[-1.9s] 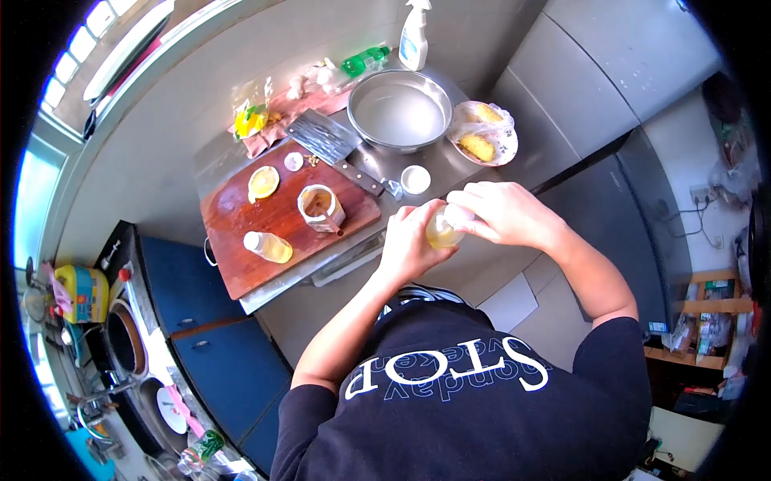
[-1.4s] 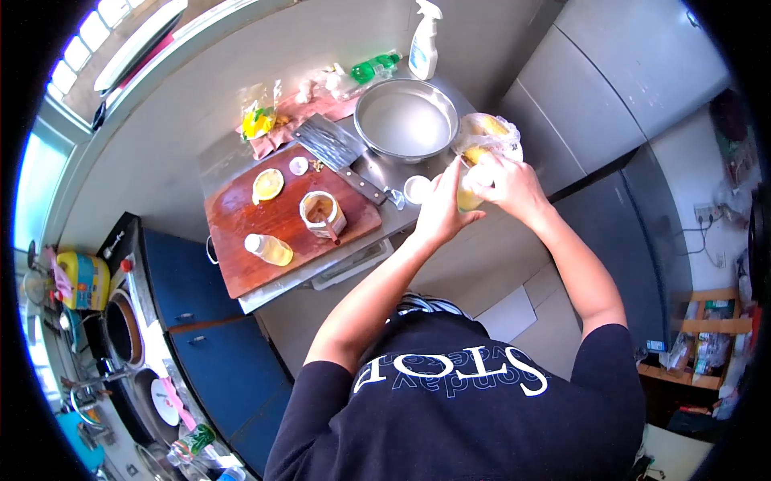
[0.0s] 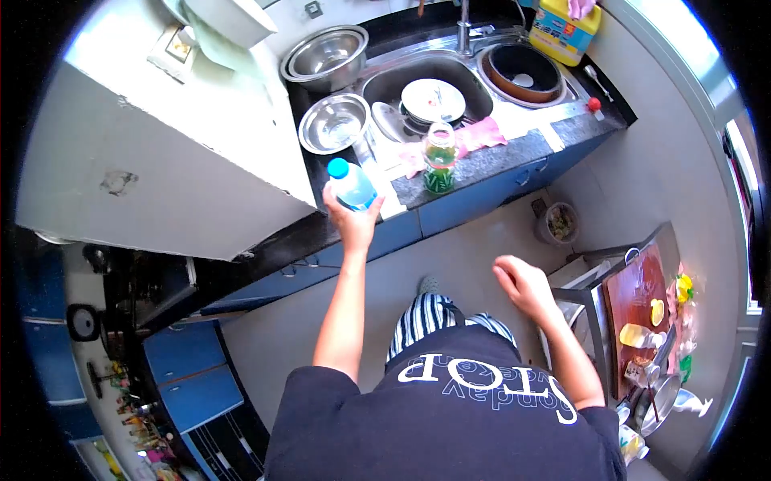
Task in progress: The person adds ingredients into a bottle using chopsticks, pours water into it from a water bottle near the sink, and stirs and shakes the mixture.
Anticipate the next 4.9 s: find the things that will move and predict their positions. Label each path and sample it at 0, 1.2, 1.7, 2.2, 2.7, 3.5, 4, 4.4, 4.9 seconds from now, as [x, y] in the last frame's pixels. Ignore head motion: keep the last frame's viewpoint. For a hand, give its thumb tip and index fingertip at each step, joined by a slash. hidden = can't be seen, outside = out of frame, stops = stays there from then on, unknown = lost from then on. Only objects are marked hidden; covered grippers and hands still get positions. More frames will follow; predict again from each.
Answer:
clear water bottle with blue label: [353, 188] [426, 212] [420, 195] [398, 158] [405, 139] [395, 109] stops
blue bottle cap: [339, 168] [447, 150] [496, 99] hidden hidden hidden hidden hidden hidden
open bottle with green label: [440, 159] [440, 159] [440, 159] [440, 158] [452, 138] [460, 139] stops
left hand: [382, 198]/[328, 183] [451, 241]/[433, 199] [439, 226]/[412, 187] [407, 191]/[381, 158] [393, 167]/[379, 132] [368, 134]/[377, 95] [373, 139]/[380, 101] unknown
right hand: [496, 273]/[497, 266] [460, 206]/[439, 197] [496, 111]/[488, 111] [440, 157]/[441, 124] [452, 138]/[456, 113] stops

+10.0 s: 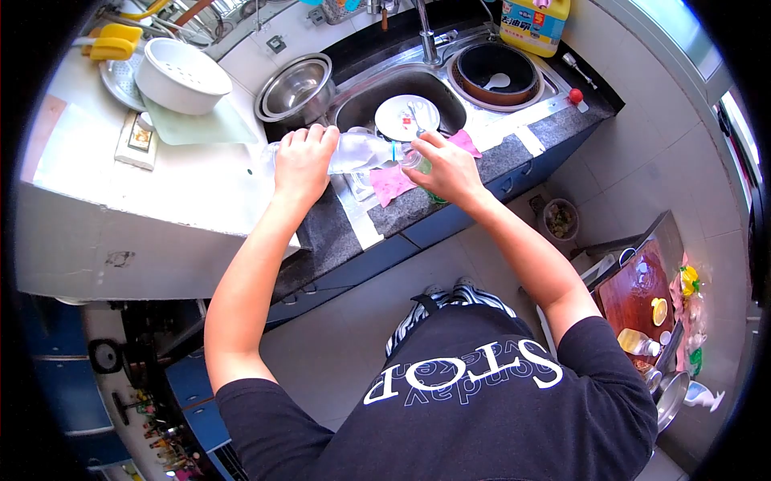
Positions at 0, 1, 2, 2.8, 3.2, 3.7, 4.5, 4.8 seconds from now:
clear water bottle with blue label: hidden [336, 150] [337, 146] [340, 136] [342, 134] stops

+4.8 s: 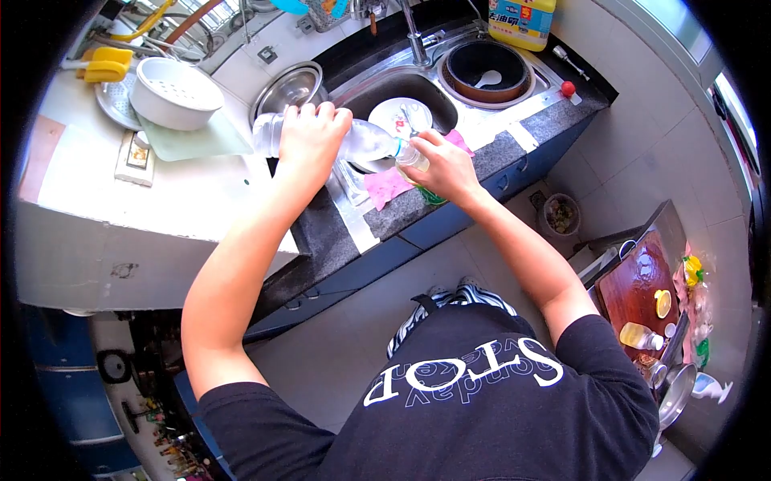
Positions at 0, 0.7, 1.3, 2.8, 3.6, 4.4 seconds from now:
clear water bottle with blue label: [333, 139] [364, 168] [342, 188] [322, 225] stops
blue bottle cap: hidden hidden hidden [485, 192] [573, 274] [613, 291]
left hand: [326, 134]/[339, 118] [361, 190]/[347, 160] [364, 203]/[343, 172] [345, 251]/[317, 245] [439, 184]/[395, 156] [451, 177]/[423, 149]
right hand: [405, 168]/[413, 142] [414, 161]/[425, 137] [423, 160]/[431, 132] [489, 191]/[491, 185] [567, 277]/[577, 272] [609, 297]/[623, 288]

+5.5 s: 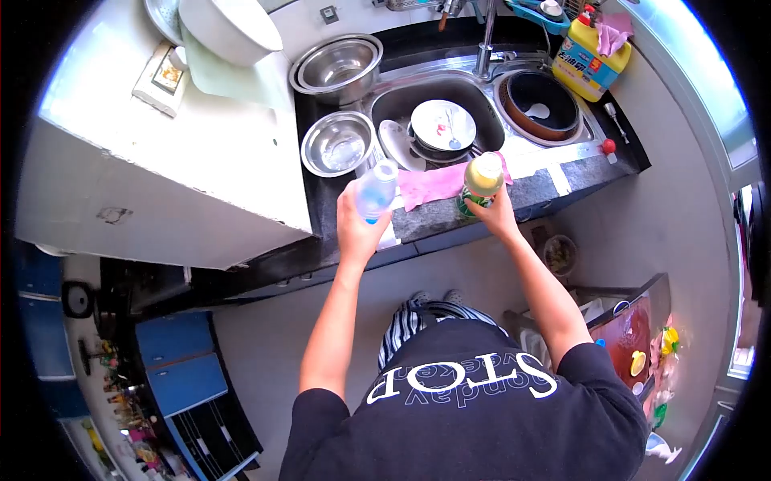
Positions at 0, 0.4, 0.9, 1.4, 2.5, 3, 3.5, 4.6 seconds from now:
clear water bottle with blue label: [376, 194] [419, 186] [431, 185] [425, 180] [410, 180] [412, 181] [408, 184] [369, 238]
open bottle with green label: [481, 184] [489, 176] [504, 168] [500, 153] [488, 145] [486, 150] [472, 167] [566, 395]
left hand: [389, 212]/[357, 181] [417, 208]/[408, 164] [423, 208]/[414, 166] [422, 206]/[409, 164] [410, 204]/[398, 166] [413, 209]/[396, 164] [418, 212]/[395, 171] [546, 409]/[575, 374]
right hand: [466, 202]/[486, 171] [483, 198]/[496, 164] [512, 188]/[516, 150] [515, 172]/[513, 134] [511, 159]/[500, 123] [504, 169]/[498, 130] [467, 191]/[477, 153] [546, 397]/[579, 387]

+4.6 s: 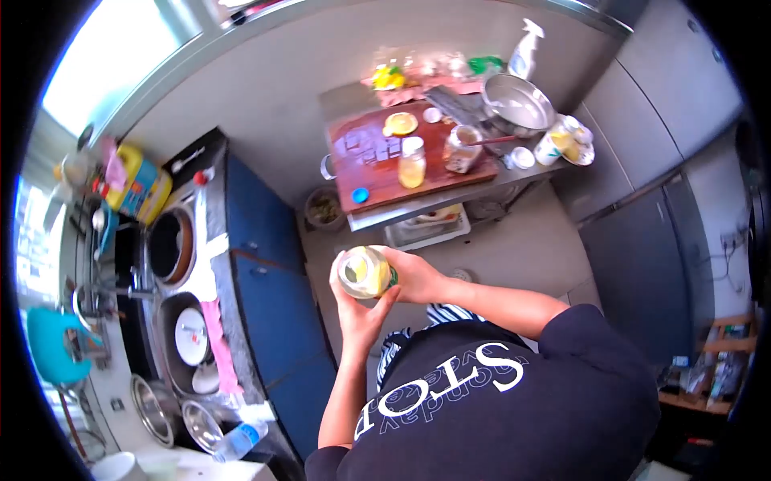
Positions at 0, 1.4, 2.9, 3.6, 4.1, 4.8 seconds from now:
open bottle with green label: [367, 273] [457, 172] [459, 174] [458, 178] stops
brown wooden chopsticks: [489, 141] [530, 78] [493, 132] [494, 138] [490, 128] [502, 138]
left hand: [392, 290]/[346, 262] [478, 179]/[442, 165] [479, 181]/[444, 165] [478, 183]/[443, 167] [474, 189]/[440, 169] [476, 189]/[444, 169]
right hand: [374, 295]/[365, 250] [523, 79]/[520, 76] [490, 132]/[491, 131] [484, 138]/[484, 138] [484, 138]/[480, 140] [501, 152]/[492, 130]

